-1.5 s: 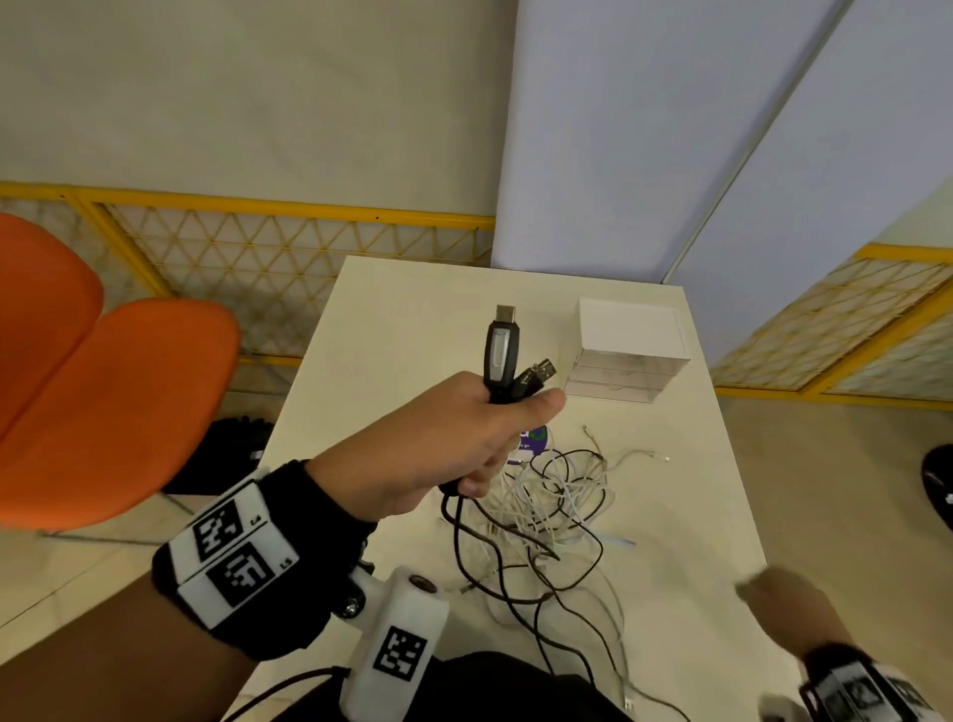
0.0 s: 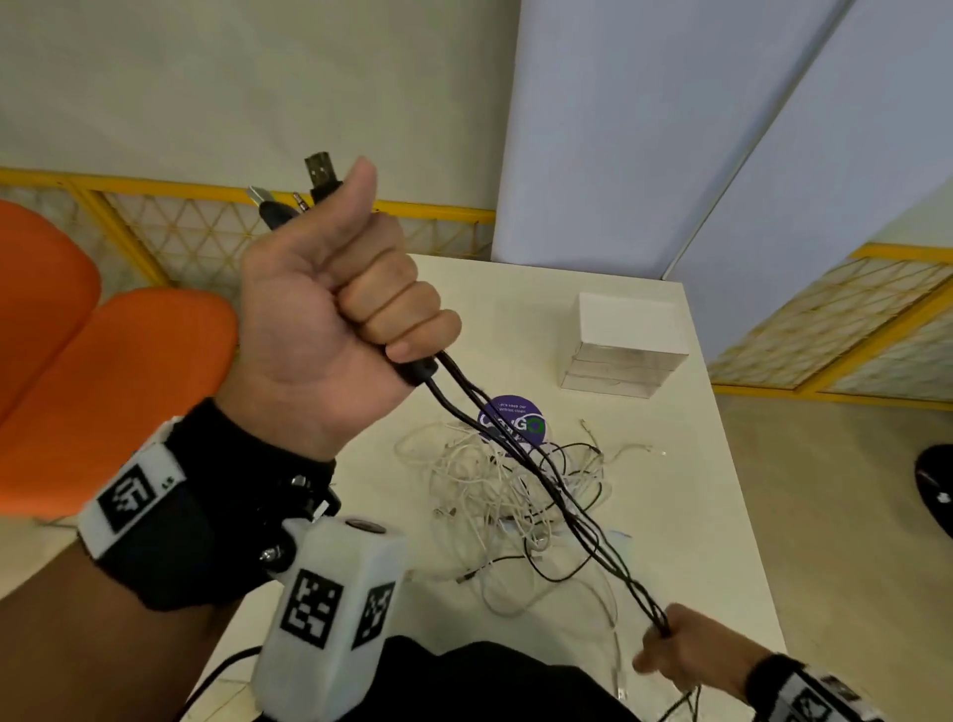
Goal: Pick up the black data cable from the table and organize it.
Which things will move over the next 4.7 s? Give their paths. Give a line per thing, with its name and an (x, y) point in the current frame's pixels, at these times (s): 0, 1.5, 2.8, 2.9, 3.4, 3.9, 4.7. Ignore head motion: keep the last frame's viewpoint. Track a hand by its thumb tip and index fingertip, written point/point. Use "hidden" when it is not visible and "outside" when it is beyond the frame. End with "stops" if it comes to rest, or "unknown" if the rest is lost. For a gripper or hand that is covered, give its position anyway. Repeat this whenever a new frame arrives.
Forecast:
bundle of black data cables: (439, 380) (482, 388) (475, 405) (466, 406) (459, 399) (445, 393) (469, 390)
left hand: (376, 176)/(325, 281) (529, 316)/(466, 349) (487, 281)/(494, 364) (480, 270)/(488, 364) (461, 241)/(465, 339) (453, 234)/(437, 328) (476, 288)/(487, 316)
right hand: (637, 670)/(666, 664) (573, 445)/(582, 458) (486, 376)/(491, 386) (491, 380)/(498, 391) (493, 393)/(504, 408) (526, 460)/(529, 479) (503, 405)/(501, 442)

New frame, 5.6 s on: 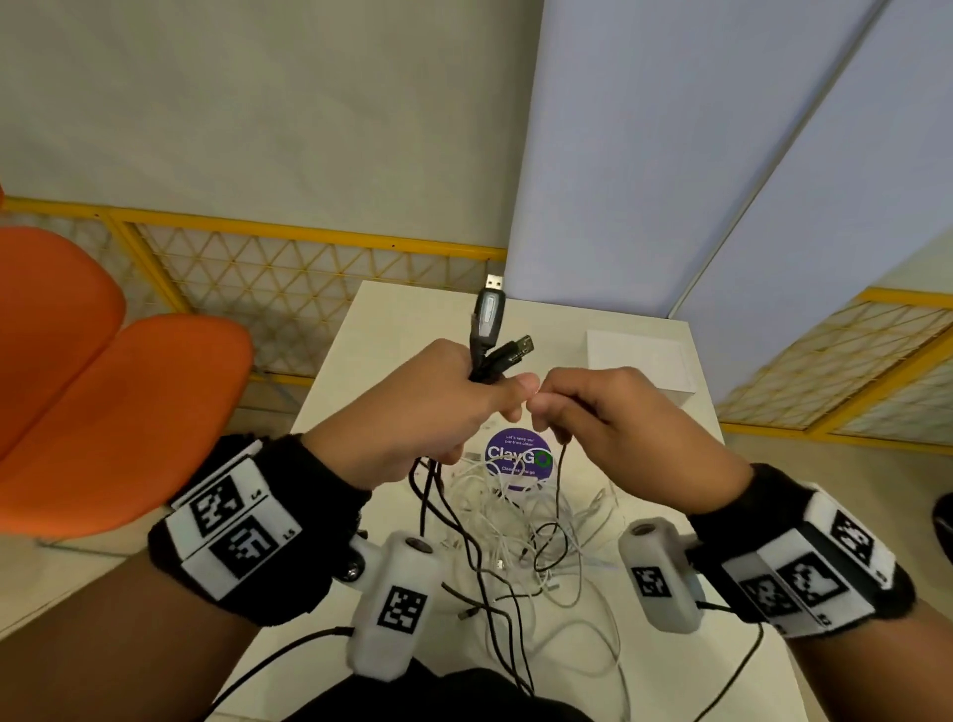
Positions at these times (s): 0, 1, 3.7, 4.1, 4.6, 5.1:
bundle of black data cables: (454, 447) (402, 402) (476, 446) (505, 461) (414, 419) (383, 499)
left hand: (537, 378)/(510, 418) (483, 269)/(411, 301) (521, 327)/(457, 411) (577, 322)/(497, 408) (434, 271)/(449, 322) (459, 356)/(346, 426)
right hand: (532, 397)/(537, 432) (562, 453)/(556, 477) (758, 598)/(772, 641) (477, 531)/(537, 551) outside outside

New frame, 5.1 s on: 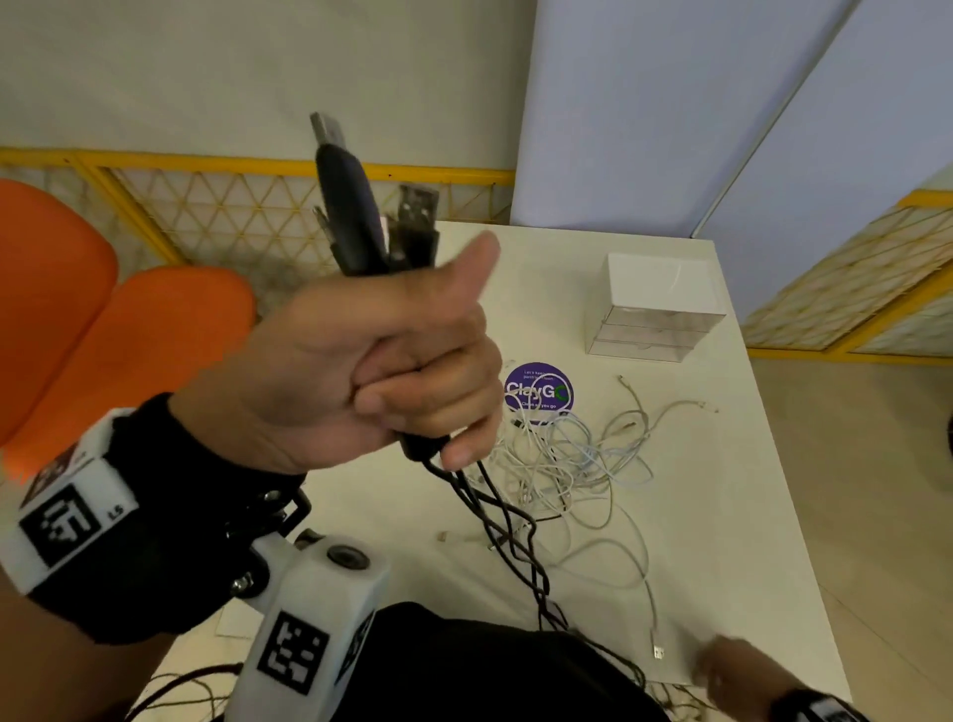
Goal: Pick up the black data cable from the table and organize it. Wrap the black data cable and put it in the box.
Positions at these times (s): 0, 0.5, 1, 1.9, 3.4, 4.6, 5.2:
bundle of black data cables: (424, 439) (391, 470) (382, 469) (511, 426) (544, 412) (616, 391) (689, 322)
left hand: (506, 258)/(370, 358) (489, 325)/(389, 394) (487, 346)/(395, 388) (571, 365)/(568, 373) (569, 303)/(563, 363) (702, 407)/(655, 386) (692, 231)/(610, 326)
right hand: (706, 684)/(702, 701) (515, 535)/(505, 545) (497, 535)/(494, 535) (572, 320)/(581, 319) (515, 381)/(514, 413) (618, 418)/(648, 428) (690, 295)/(795, 275)

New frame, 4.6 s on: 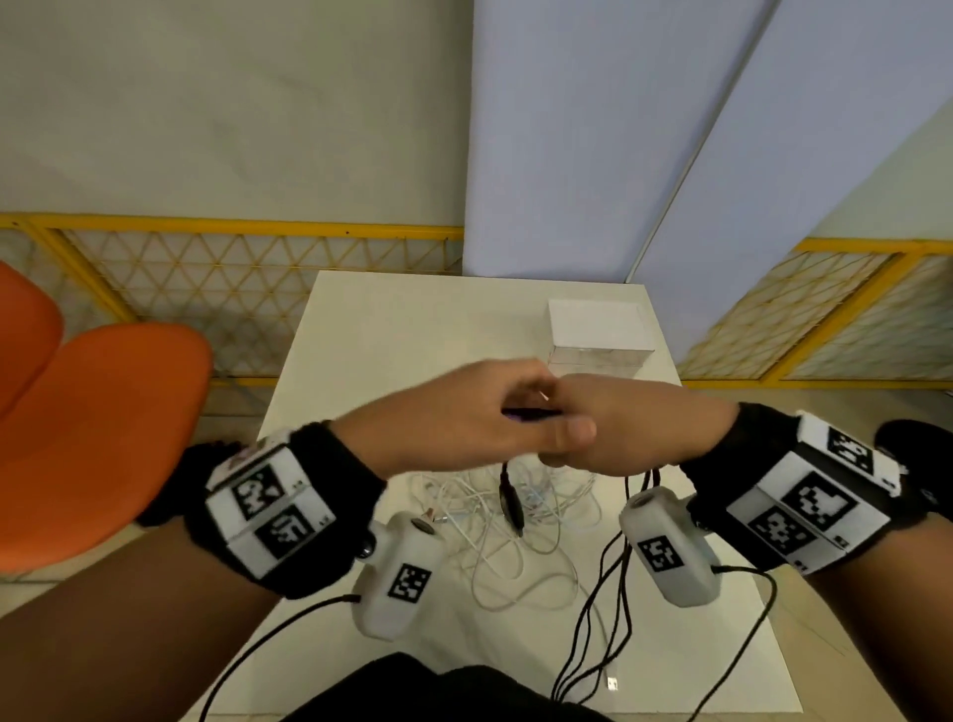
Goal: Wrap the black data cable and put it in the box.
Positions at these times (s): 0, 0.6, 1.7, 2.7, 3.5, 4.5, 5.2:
bundle of black data cables: (536, 420) (582, 358) (519, 370) (513, 380) (533, 384) (461, 357) (510, 390)
left hand: (598, 427)/(571, 414) (567, 288)/(523, 364) (568, 343)/(546, 320) (547, 328)/(527, 364) (568, 416)/(552, 432) (511, 294)/(483, 361) (564, 397)/(504, 407)
right hand: (543, 444)/(564, 450) (585, 336)/(658, 317) (565, 279)/(560, 319) (504, 260)/(515, 307) (478, 310)/(521, 333) (499, 375)/(464, 436) (542, 433)/(630, 449)

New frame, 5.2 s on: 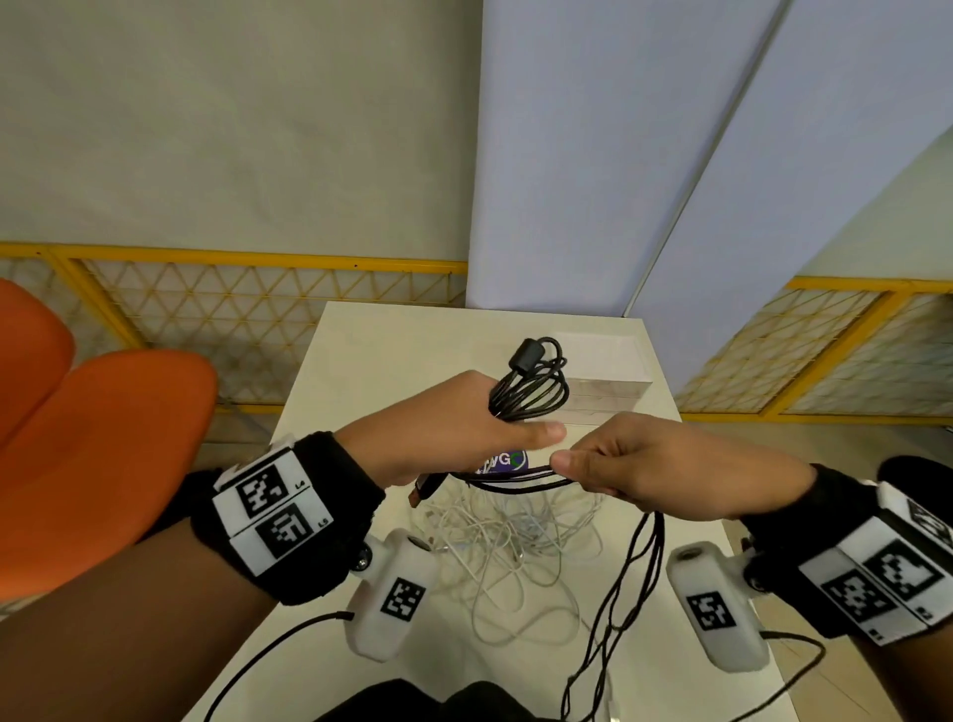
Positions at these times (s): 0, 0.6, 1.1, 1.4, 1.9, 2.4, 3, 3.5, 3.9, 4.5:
bundle of black data cables: (514, 417) (525, 438) (530, 463) (524, 467) (524, 455) (535, 434) (529, 437) (525, 430) (531, 419) (509, 434)
left hand: (564, 424)/(508, 433) (534, 510)/(488, 482) (528, 526)/(491, 527) (542, 522)/(498, 512) (572, 513)/(510, 514) (597, 467)/(515, 483) (542, 491)/(498, 485) (566, 482)/(524, 501) (554, 450)/(509, 452) (556, 467)/(542, 465)
right hand: (544, 457)/(627, 474) (617, 387)/(705, 400) (610, 407)/(624, 410) (528, 521)/(497, 428) (588, 443)/(591, 430) (588, 406)/(587, 404) (582, 408)/(586, 402) (576, 408)/(578, 398) (576, 413)/(583, 402) (590, 418)/(580, 405)

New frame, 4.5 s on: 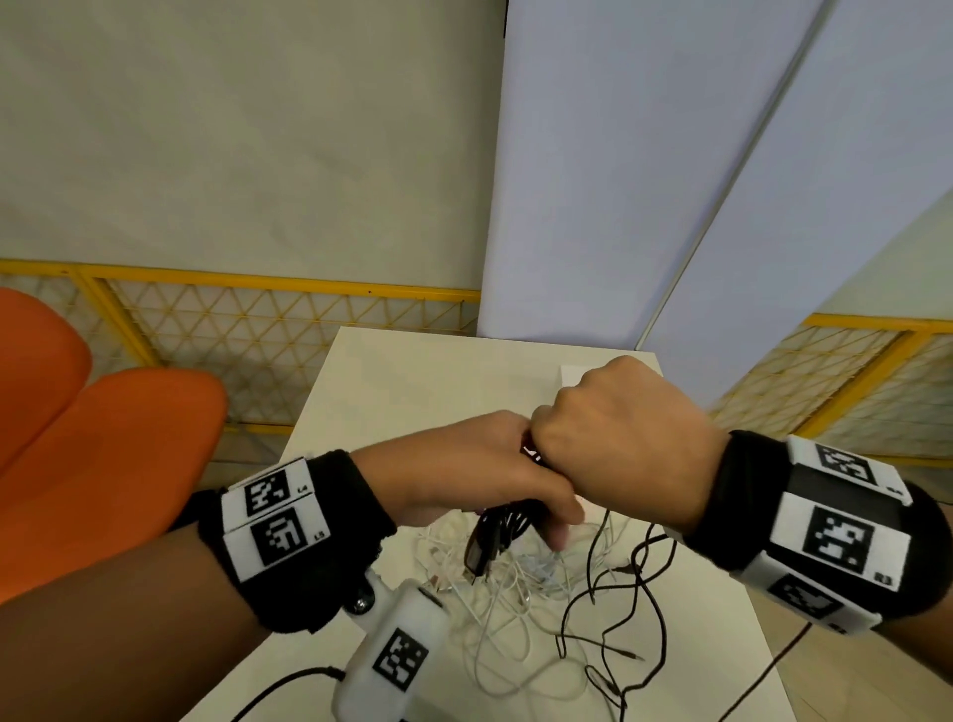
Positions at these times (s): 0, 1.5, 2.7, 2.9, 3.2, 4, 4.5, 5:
bundle of black data cables: (521, 484) (534, 345) (492, 382) (475, 359) (478, 359) (511, 393) (524, 374) (525, 365)
left hand: (570, 522)/(555, 519) (531, 291)/(564, 352) (516, 277)/(492, 350) (489, 239)/(485, 318) (522, 273)/(486, 326) (564, 380)/(549, 394) (579, 402)/(542, 406) (556, 404)/(529, 415)
right hand: (606, 468)/(597, 458) (573, 320)/(566, 385) (498, 363)/(524, 397) (497, 398)/(519, 424) (503, 431)/(517, 461) (544, 336)/(537, 322) (545, 307)/(529, 319) (589, 372)/(522, 286)

